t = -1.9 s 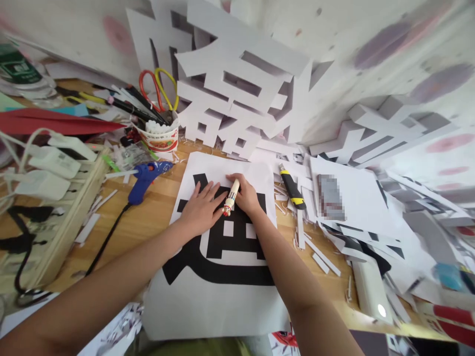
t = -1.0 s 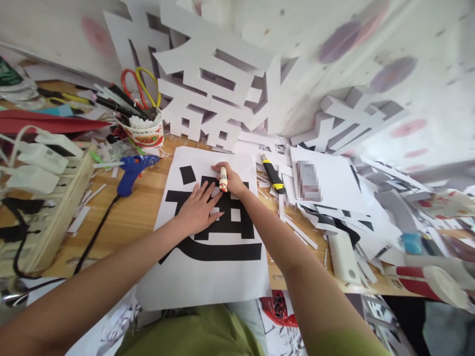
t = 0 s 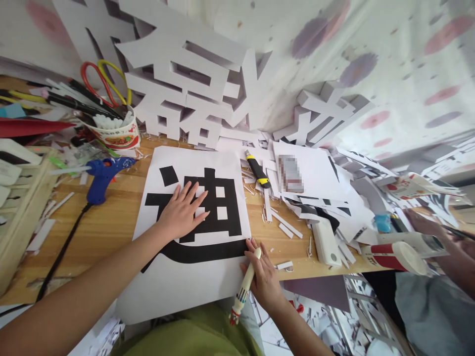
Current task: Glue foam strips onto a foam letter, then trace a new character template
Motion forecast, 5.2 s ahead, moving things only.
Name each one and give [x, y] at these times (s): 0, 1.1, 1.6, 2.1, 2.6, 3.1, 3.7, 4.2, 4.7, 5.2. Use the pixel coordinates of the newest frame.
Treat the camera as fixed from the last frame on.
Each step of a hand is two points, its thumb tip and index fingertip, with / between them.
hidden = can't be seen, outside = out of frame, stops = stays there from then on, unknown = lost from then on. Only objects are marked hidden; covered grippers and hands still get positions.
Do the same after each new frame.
cream multicolor ballpoint pen: [246, 284] [225, 162] stops
right hand: [245, 265]/[241, 256] [207, 157]/[205, 156] [207, 158]/[214, 162] stops

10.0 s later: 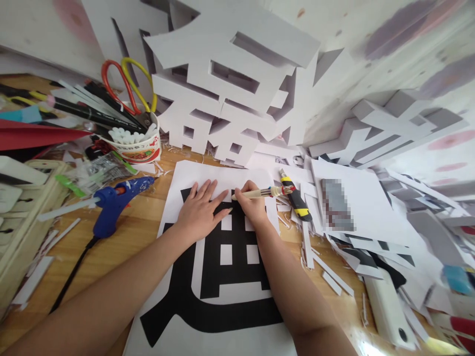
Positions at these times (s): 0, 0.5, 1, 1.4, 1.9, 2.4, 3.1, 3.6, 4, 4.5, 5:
cream multicolor ballpoint pen: [258, 194] [258, 194] [258, 193] [258, 194] [259, 194] [259, 193] [262, 193] [259, 196] [259, 203] [250, 199] [244, 201]
right hand: [236, 189]/[245, 196] [236, 190]/[246, 197] [236, 190]/[245, 197] [236, 190]/[245, 198] [236, 192]/[245, 198] [236, 193]/[244, 199] [237, 190]/[246, 197] [235, 188]/[244, 196] [231, 192]/[239, 203] [220, 192]/[229, 199] [215, 194]/[226, 202]

